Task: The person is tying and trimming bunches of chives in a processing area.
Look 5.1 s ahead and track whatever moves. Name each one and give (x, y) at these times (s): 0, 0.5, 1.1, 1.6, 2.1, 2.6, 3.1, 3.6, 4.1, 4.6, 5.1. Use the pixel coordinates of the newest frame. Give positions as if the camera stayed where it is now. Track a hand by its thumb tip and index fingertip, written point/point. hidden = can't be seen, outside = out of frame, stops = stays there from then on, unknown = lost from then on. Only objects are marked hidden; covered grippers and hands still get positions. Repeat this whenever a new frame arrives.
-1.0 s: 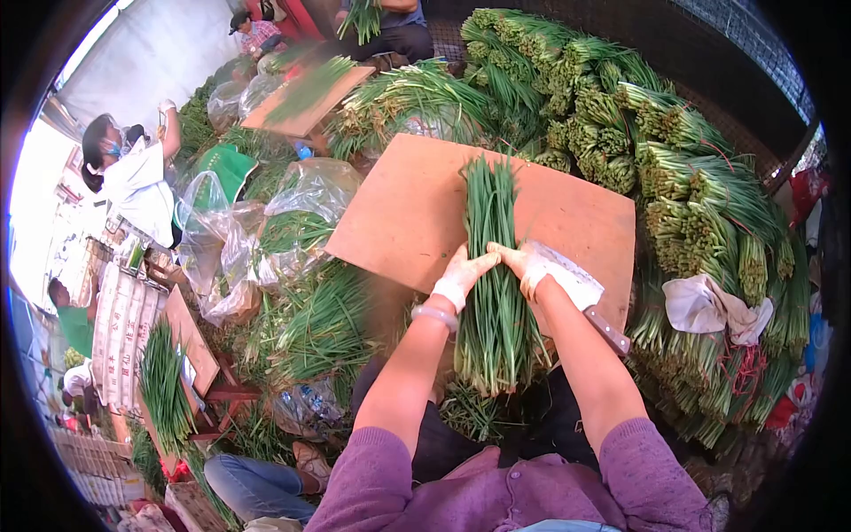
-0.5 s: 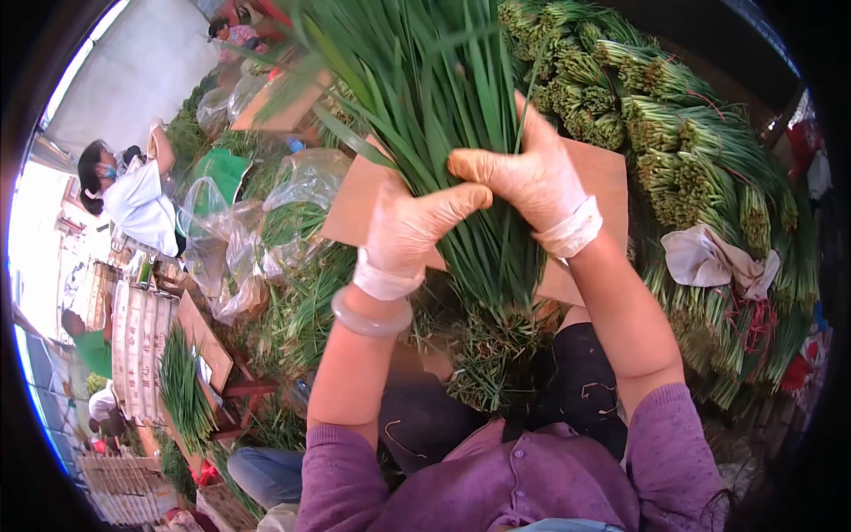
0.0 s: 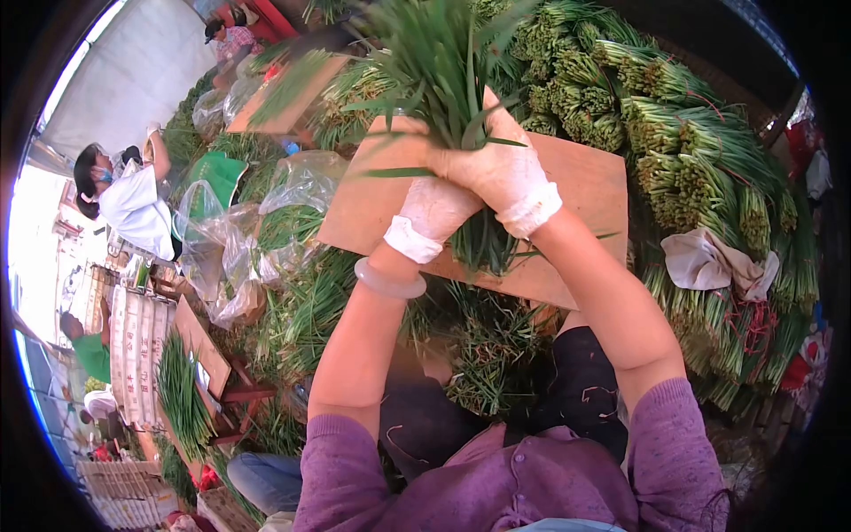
bunch of green chives: (459, 133) (459, 145) (438, 372) (344, 376) (335, 404) (340, 420) (353, 424) stops
left hand: (495, 175)/(479, 121) (478, 211)/(476, 175) (405, 356)/(415, 311) (266, 379)/(275, 366) (258, 404)/(259, 395) (282, 420)/(275, 404) (277, 425)/(269, 410) (281, 429)/(278, 417) (278, 417)/(289, 403) (279, 421)/(297, 407) (283, 430)/(300, 401)
right hand: (425, 142)/(438, 84) (440, 158)/(436, 115) (399, 311)/(399, 338) (506, 375)/(504, 381) (498, 346)/(497, 350) (431, 408)/(441, 397) (486, 375)/(474, 363) (491, 364)/(483, 371) (473, 400)/(468, 395) (500, 374)/(496, 370) (533, 336)/(525, 343)

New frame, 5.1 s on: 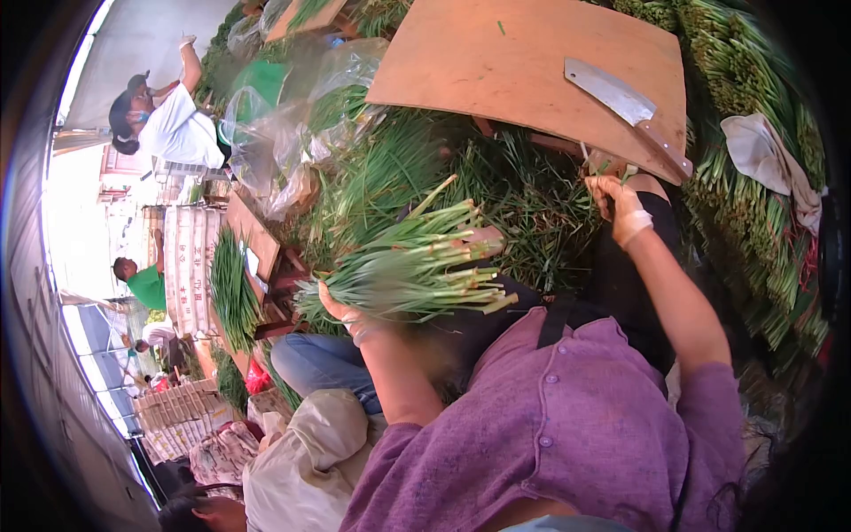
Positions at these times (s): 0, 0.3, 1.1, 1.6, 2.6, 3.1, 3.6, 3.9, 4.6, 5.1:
bunch of green chives: (395, 273) (393, 271) (395, 275) (393, 278) (378, 285) (376, 287) (382, 286) (381, 284) (385, 285) (389, 287)
left hand: (320, 285)/(341, 254) (315, 285)/(330, 254) (323, 290)/(346, 264) (315, 291)/(328, 265) (302, 287)/(297, 264) (310, 280)/(302, 257) (315, 281)/(306, 258) (316, 279)/(308, 257) (313, 281)/(312, 260) (320, 281)/(316, 260)
right hand: (591, 183)/(582, 191) (504, 293)/(504, 308) (528, 204)/(527, 207) (545, 223)/(552, 226) (473, 242)/(466, 228) (469, 282)/(450, 279) (484, 230)/(477, 219) (475, 210)/(472, 208) (476, 268)/(475, 251) (497, 277)/(485, 274)

